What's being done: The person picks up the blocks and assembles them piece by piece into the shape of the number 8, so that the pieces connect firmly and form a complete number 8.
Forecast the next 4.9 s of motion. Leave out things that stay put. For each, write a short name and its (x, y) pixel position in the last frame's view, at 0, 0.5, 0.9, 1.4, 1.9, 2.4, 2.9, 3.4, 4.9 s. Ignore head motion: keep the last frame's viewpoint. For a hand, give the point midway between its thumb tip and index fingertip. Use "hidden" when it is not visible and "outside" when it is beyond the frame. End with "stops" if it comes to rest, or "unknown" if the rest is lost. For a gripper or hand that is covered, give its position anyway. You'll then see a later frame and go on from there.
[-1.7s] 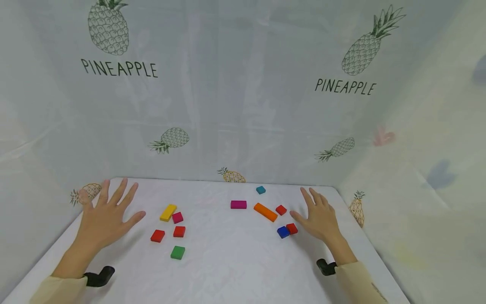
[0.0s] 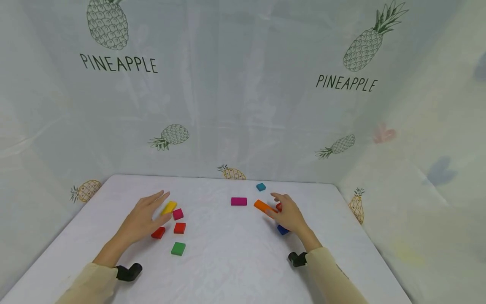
long orange block: (265, 209) (265, 209) (265, 209) (265, 209) (265, 208) (264, 209) (264, 209) (264, 209) (241, 225)
left hand: (167, 207) (173, 212) (174, 214) (175, 217) stops
right hand: (270, 205) (268, 209) (268, 210) (267, 211) (268, 213) (269, 213) (268, 214) (268, 214) (244, 228)

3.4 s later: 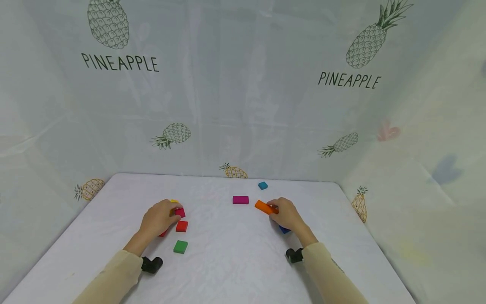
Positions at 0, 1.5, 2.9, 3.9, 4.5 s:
long orange block: (266, 208) (243, 224) (233, 228) stops
pink square block: (180, 212) (180, 212) (179, 212) (180, 212) (190, 210)
left hand: (178, 217) (177, 217) (177, 216) (178, 216) (189, 215)
right hand: (270, 213) (246, 227) (235, 232) stops

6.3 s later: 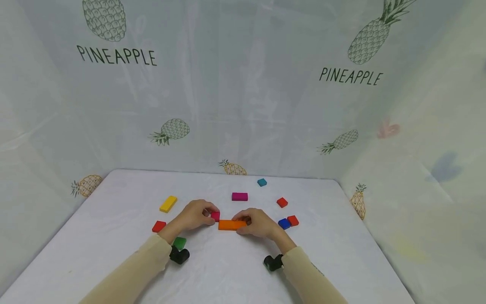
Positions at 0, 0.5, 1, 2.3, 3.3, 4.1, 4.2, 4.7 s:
left hand: (217, 220) (217, 220) (217, 220) (217, 218) (188, 216) (180, 227) stops

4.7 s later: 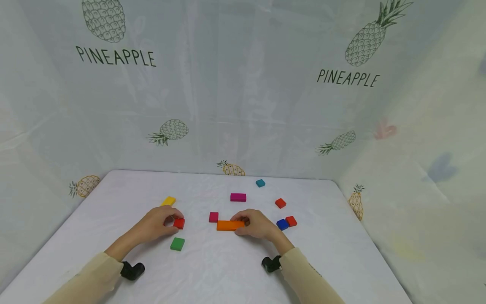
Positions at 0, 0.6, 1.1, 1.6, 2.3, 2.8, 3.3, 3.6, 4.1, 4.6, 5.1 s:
red square block: (178, 224) (181, 223) (187, 225) (198, 231) (207, 233) (210, 233) stops
left hand: (179, 228) (180, 228) (188, 230) (199, 235) (208, 237) (212, 238) stops

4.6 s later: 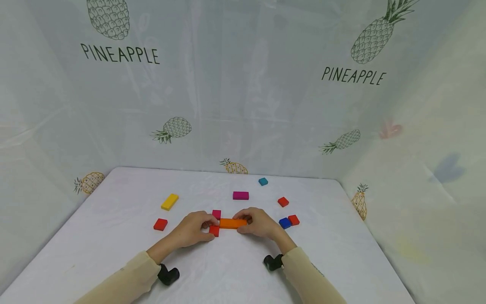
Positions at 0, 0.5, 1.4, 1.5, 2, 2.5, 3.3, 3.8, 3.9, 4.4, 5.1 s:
red square block: (283, 202) (283, 202) (283, 202) (283, 202) (283, 202) (283, 202) (282, 202) (282, 202) (281, 202) (275, 204) (264, 208)
right hand: (235, 228) (235, 228) (240, 223) (244, 220) (270, 203) (283, 200) (285, 205) (283, 205) (283, 206) (275, 207) (264, 210)

